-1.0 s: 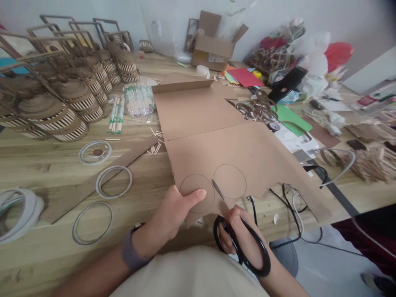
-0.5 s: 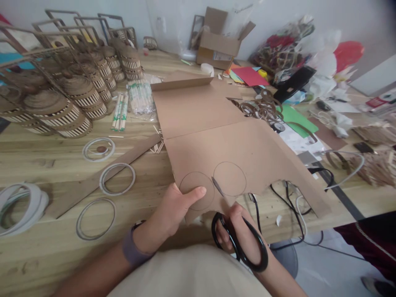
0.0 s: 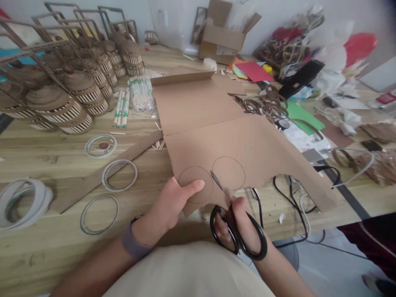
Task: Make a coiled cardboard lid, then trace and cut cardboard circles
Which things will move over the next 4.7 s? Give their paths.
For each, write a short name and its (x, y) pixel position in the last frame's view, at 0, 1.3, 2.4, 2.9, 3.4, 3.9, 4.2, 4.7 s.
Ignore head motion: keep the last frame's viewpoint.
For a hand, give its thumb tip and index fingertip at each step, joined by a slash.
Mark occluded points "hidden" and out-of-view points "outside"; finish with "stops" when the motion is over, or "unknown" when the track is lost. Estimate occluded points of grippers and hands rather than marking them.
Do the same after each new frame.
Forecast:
black-handled scissors: (231, 210) (228, 210) (260, 206) (262, 184) (229, 187) (216, 172) (213, 173) (214, 176)
large creased cardboard sheet: (212, 136) (216, 139) (279, 113) (231, 74) (191, 41) (181, 71) (180, 78) (170, 82)
left hand: (207, 179)/(205, 170) (211, 186)/(209, 177) (199, 91)/(201, 111) unknown
right hand: (237, 196)/(226, 230) (236, 190)/(225, 231) (263, 200)/(253, 226) (293, 201)/(233, 192) (239, 185)/(210, 188) (228, 157)/(200, 171) (223, 163)/(198, 173) (225, 174)/(197, 179)

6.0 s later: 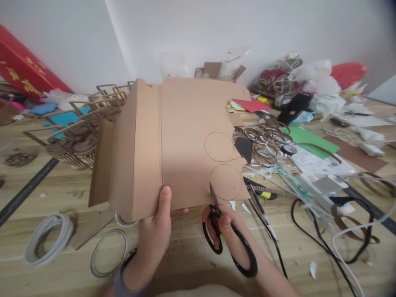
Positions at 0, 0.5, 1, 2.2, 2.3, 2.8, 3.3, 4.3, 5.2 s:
black-handled scissors: (219, 220) (220, 221) (222, 222) (221, 234) (220, 234) (220, 233) (221, 235) (219, 234) (221, 248)
large creased cardboard sheet: (168, 144) (170, 148) (168, 153) (167, 154) (167, 154) (165, 154) (164, 153) (162, 153) (162, 159)
left hand: (169, 184)/(162, 178) (172, 187)/(163, 180) (175, 191)/(184, 221) (177, 199)/(184, 234) (178, 200)/(184, 235) (177, 199)/(184, 242) (178, 200)/(186, 243) (173, 201)/(185, 241) (168, 202)/(179, 238)
right hand: (222, 214)/(203, 223) (217, 216)/(205, 226) (221, 210)/(203, 225) (229, 208)/(215, 242) (229, 209)/(209, 237) (226, 207)/(202, 226) (227, 208)/(216, 240) (230, 206)/(209, 235) (216, 219)/(199, 235)

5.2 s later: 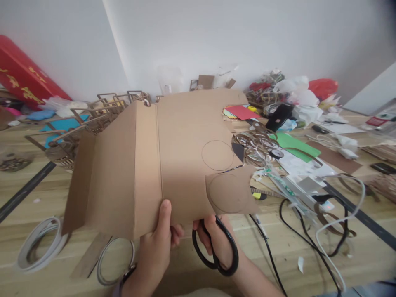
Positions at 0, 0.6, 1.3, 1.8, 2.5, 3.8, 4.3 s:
black-handled scissors: (213, 239) (295, 261) (258, 183) (276, 182) (245, 196) (241, 204) (236, 210)
large creased cardboard sheet: (160, 161) (158, 162) (157, 164) (160, 165) (160, 169) (158, 169) (159, 172)
small cardboard piece with traced circle: (230, 191) (225, 192) (223, 197) (216, 197) (216, 202) (217, 204) hidden
left hand: (164, 201)/(175, 236) (166, 200)/(173, 233) (168, 201)/(173, 238) (167, 203)/(171, 236) (170, 203)/(174, 238) (168, 203)/(168, 231) (171, 204)/(170, 231)
right hand: (207, 212)/(194, 231) (283, 256)/(262, 251) (237, 180)/(243, 171) (256, 175)/(256, 177) (233, 204)/(241, 196) (228, 214)/(232, 198) (224, 208)/(224, 207)

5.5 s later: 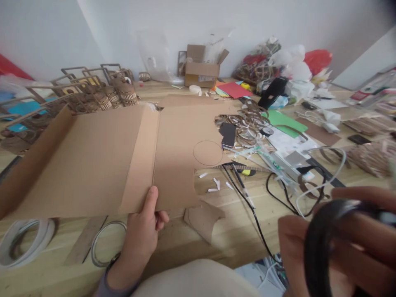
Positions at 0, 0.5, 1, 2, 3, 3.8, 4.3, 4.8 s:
black-handled scissors: hidden hidden (294, 213) (212, 191) (211, 190) (208, 190) stops
large creased cardboard sheet: (137, 157) (139, 157) (141, 158) (145, 165) (150, 168) (148, 168) (145, 169) (145, 170)

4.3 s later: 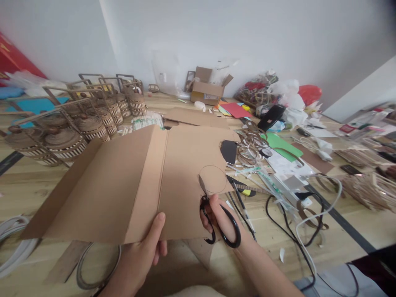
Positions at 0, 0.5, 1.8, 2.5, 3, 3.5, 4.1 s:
black-handled scissors: (212, 210) (211, 210) (268, 217) (262, 201) (250, 219) (238, 233) (262, 271)
large creased cardboard sheet: (150, 181) (149, 182) (163, 173) (182, 153) hidden hidden (185, 167)
left hand: (164, 211)/(157, 258) (164, 213)/(157, 261) (157, 207)/(145, 249) (151, 187)/(135, 205) unknown
right hand: (209, 191)/(205, 221) (205, 193)/(205, 220) (271, 219)/(257, 222) (275, 204)/(244, 206) (256, 212)/(232, 223) (245, 219)/(220, 236) (255, 271)/(249, 287)

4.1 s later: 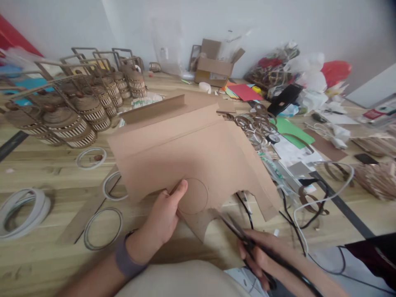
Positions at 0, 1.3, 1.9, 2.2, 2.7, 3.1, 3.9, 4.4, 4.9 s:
black-handled scissors: (254, 246) (237, 214) (230, 207) (228, 206) (220, 201) (217, 201) (215, 193) (213, 195) (207, 189)
large creased cardboard sheet: (183, 148) (175, 156) (176, 156) (176, 156) (169, 154) (166, 153) (164, 157) (163, 156) (160, 154)
left hand: (187, 179)/(186, 181) (198, 193)/(195, 190) (198, 195)/(197, 193) (199, 196)/(197, 193) (195, 191)/(193, 188) (189, 186)/(188, 186) (190, 189)/(189, 185) (188, 189)/(187, 186) (184, 189)/(181, 183)
right hand: (247, 246)/(240, 258) (221, 201)/(229, 227) (210, 191)/(223, 219) (208, 188)/(219, 217) (201, 186)/(214, 210) (202, 189)/(212, 211) (190, 175)/(210, 201) (194, 185)/(207, 202) (183, 183)/(206, 196)

